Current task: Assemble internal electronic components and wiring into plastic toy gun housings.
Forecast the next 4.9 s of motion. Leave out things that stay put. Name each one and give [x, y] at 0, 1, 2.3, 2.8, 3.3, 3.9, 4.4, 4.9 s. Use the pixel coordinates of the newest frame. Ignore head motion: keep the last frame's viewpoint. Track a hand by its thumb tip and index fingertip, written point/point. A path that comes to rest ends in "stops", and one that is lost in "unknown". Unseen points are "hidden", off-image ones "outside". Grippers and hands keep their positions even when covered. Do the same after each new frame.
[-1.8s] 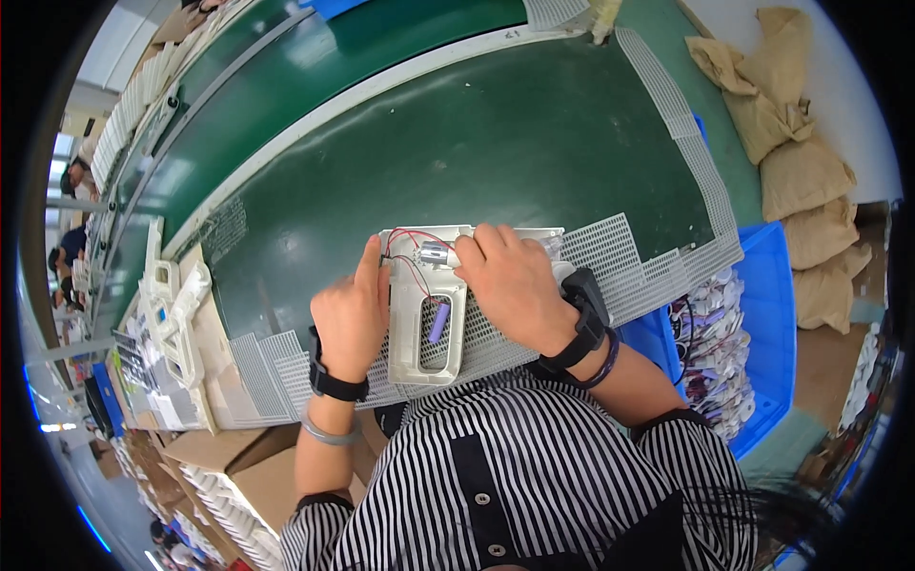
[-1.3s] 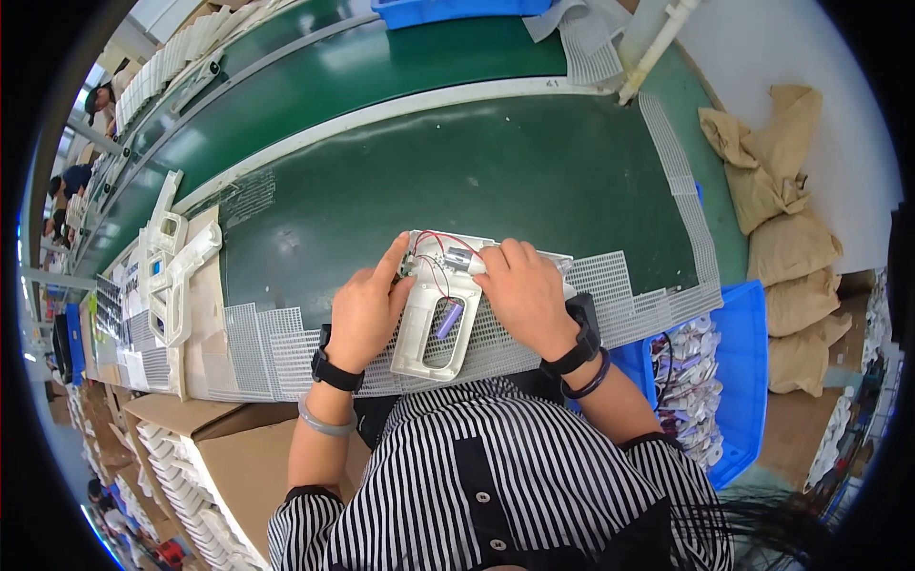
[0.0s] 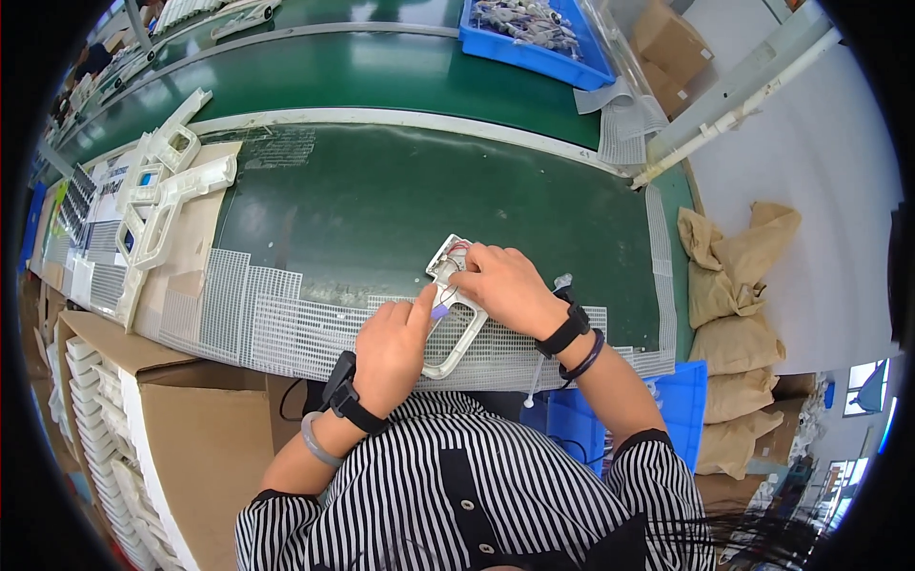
white toy gun housing half: [469, 300] [472, 301] [508, 306] [512, 299] [495, 297] [525, 302] stops
wired motor, battery and nozzle assembly: [460, 266] [461, 266] [490, 283] [489, 278] [493, 279] [485, 279] [511, 288] [522, 292]
left hand: [428, 324]/[430, 294] [416, 329]/[429, 293] [555, 274]/[563, 265] [516, 357]/[532, 350] [509, 361]/[526, 349] [526, 345]/[538, 345] [549, 271]/[551, 267] [539, 325]/[552, 275]
right hand: [465, 291]/[454, 282] [454, 285]/[452, 282] [531, 332]/[556, 316] [552, 333]/[572, 309] [550, 327]/[578, 285] [452, 414]/[457, 366] [498, 385]/[515, 344] [541, 346]/[567, 311]

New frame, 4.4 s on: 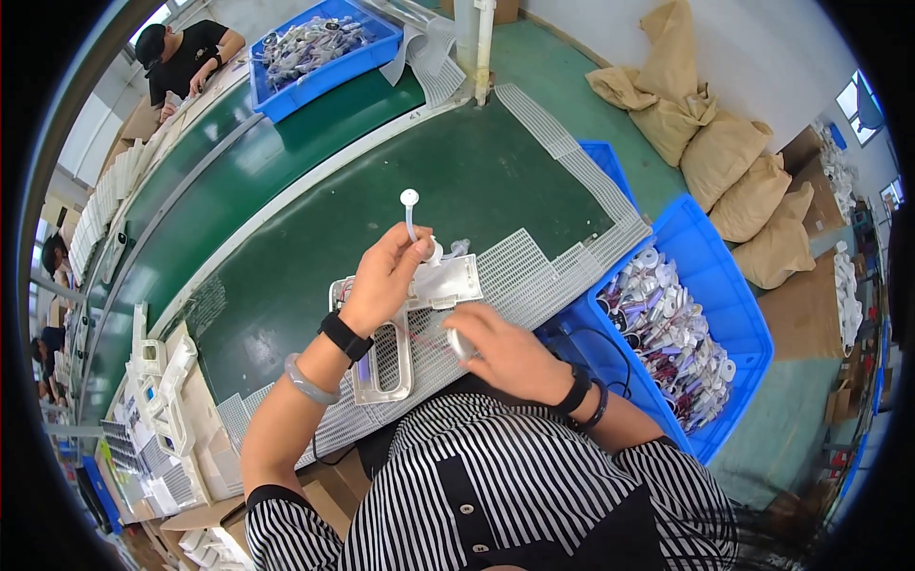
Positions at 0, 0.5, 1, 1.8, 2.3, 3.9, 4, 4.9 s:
white toy gun housing half: [400, 304] [398, 297] [388, 293] [379, 299] [379, 303] [382, 306] [381, 306] [390, 308]
wired motor, battery and nozzle assembly: [407, 285] [425, 280] [418, 275] [419, 289] [421, 287] [424, 288] [421, 288] [387, 297]
left hand: [428, 247]/[431, 241] [461, 294]/[450, 241] [431, 277]/[452, 258] [469, 282]/[473, 257] [468, 279]/[471, 259] [459, 290]/[458, 257] [456, 292]/[455, 256] [396, 345]/[385, 313]
right hand: [463, 369]/[446, 327] [472, 313]/[475, 266] [478, 300]/[482, 244] [487, 304]/[484, 252] [492, 292]/[487, 249] [486, 300]/[476, 258] [486, 299]/[476, 256] [464, 289]/[466, 281]

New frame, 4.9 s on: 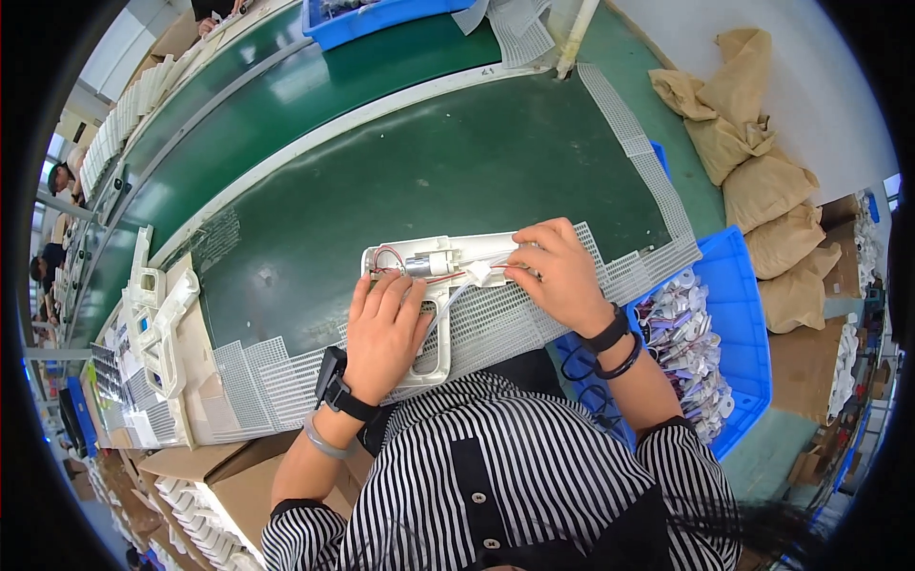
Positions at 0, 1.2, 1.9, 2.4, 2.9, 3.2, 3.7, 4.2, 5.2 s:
wired motor, battery and nozzle assembly: [425, 266] [457, 267] [463, 274] [466, 271] [462, 271] [430, 262] [445, 263] [446, 259] [434, 262]
left hand: [424, 318]/[420, 282] [464, 280]/[489, 253] [485, 295]/[483, 275] [485, 299]/[489, 284] [484, 301]/[488, 280] [433, 288]/[420, 239] [443, 291]/[412, 246] [450, 288]/[418, 246] [349, 375]/[334, 349]
right hand: [510, 273]/[514, 265] [505, 298]/[508, 280] [502, 297]/[507, 281] [501, 298]/[507, 282] [503, 300]/[503, 281] [502, 298]/[504, 281] [517, 300]/[517, 281] [519, 299]/[520, 279] [496, 233]/[489, 222]

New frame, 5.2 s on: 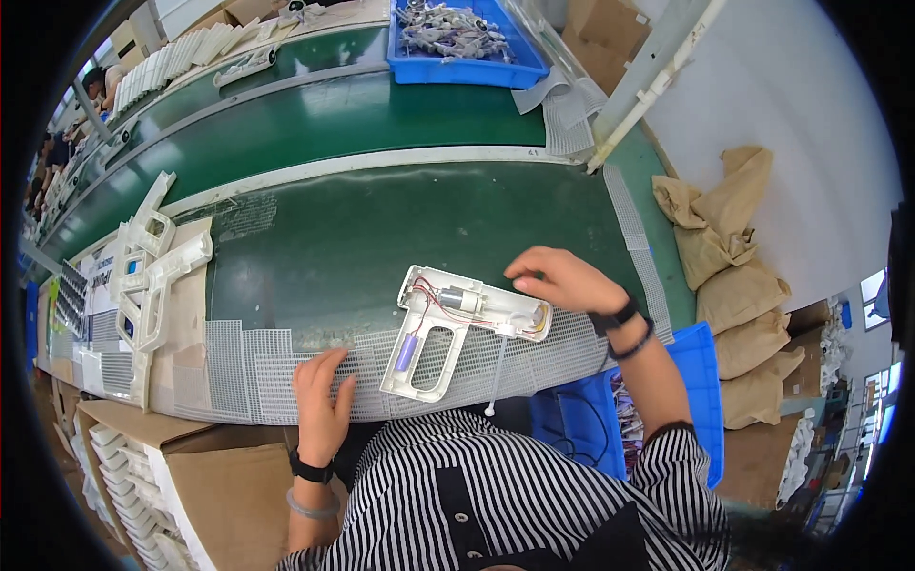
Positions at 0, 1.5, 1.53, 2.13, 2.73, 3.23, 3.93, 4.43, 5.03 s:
white toy gun housing half: [455, 320] [315, 54] [313, 53] [278, 55] stops
wired motor, battery and nozzle assembly: [459, 300] [354, 65] [352, 64] [320, 53] [320, 53] hidden hidden hidden hidden
white toy gun housing half: [164, 276] [164, 276] [164, 276] [164, 276] [164, 276] [298, 272] [424, 280] [441, 276] [440, 276]
wired motor, battery and nozzle assembly: hidden hidden hidden hidden hidden hidden [658, 500] [658, 500] [678, 494]
right hand: [519, 287]/[514, 277] [361, 73]/[359, 72] [360, 71]/[358, 69] [325, 63]/[327, 67] [408, 192]/[400, 176] [603, 383]/[601, 351] [634, 542]/[641, 542] [659, 567]/outside [688, 489]/[678, 488]

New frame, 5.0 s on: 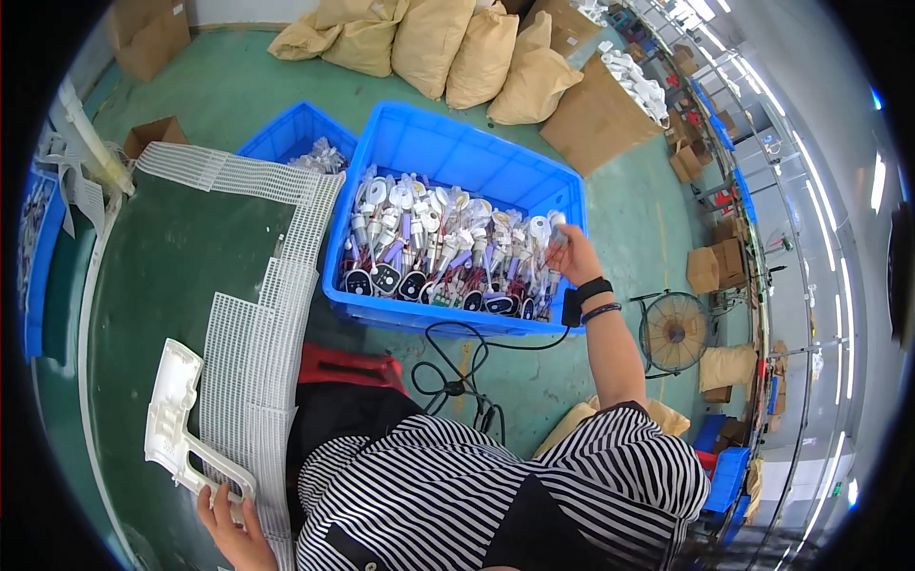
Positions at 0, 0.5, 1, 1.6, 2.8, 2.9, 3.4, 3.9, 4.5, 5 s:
white toy gun housing half: [177, 425] [189, 427] [189, 427] [189, 427] [189, 427] [189, 427] [189, 427] [189, 427] [208, 447] [203, 455]
wired motor, battery and nozzle assembly: [553, 250] [224, 225] [132, 359] [133, 419] [178, 452] [168, 444] [182, 401] [170, 425] [186, 443] [182, 448]
left hand: [237, 499]/[220, 481] [235, 463]/[172, 409] [129, 434]/[134, 405] [86, 395]/[99, 370] [118, 437]/[120, 392] [121, 437]/[123, 394] [177, 460]/[183, 442] [167, 478]/[174, 465] [171, 480]/[184, 471] [192, 489]/[177, 485]
right hand: [559, 231]/[550, 239] [276, 173]/[251, 187] [147, 363]/[120, 337] [238, 442]/[220, 434] [219, 445]/[192, 432] [220, 452]/[195, 437] [216, 378]/[201, 352] [190, 413]/[176, 390] [212, 430]/[193, 406] [203, 426]/[195, 420]

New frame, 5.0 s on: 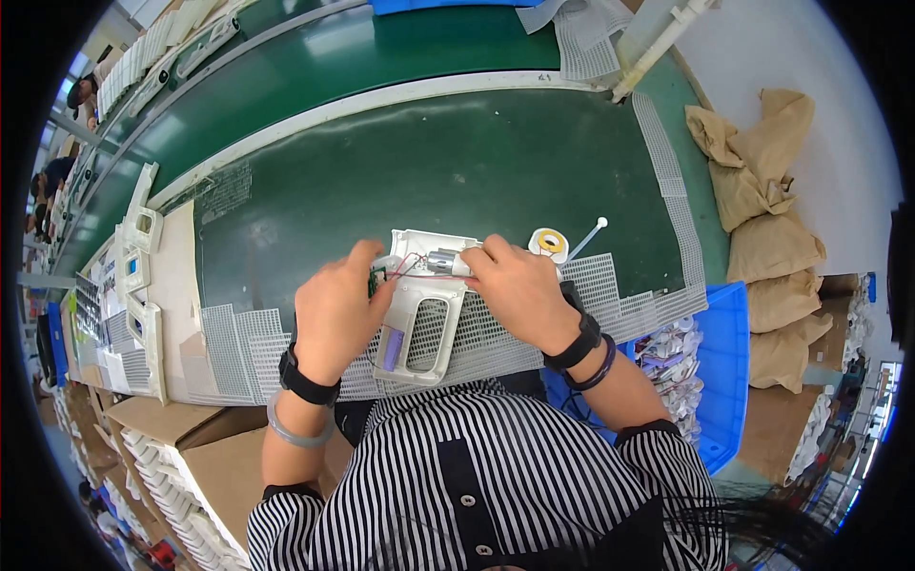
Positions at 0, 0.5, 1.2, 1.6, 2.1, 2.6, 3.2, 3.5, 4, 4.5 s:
left hand: [390, 281]/[377, 256] [381, 264]/[355, 264] [385, 254]/[363, 240] [383, 249]/[370, 240] [391, 255]/[376, 247] [385, 251]/[372, 239] [390, 255]/[370, 239] [389, 255]/[370, 235] stops

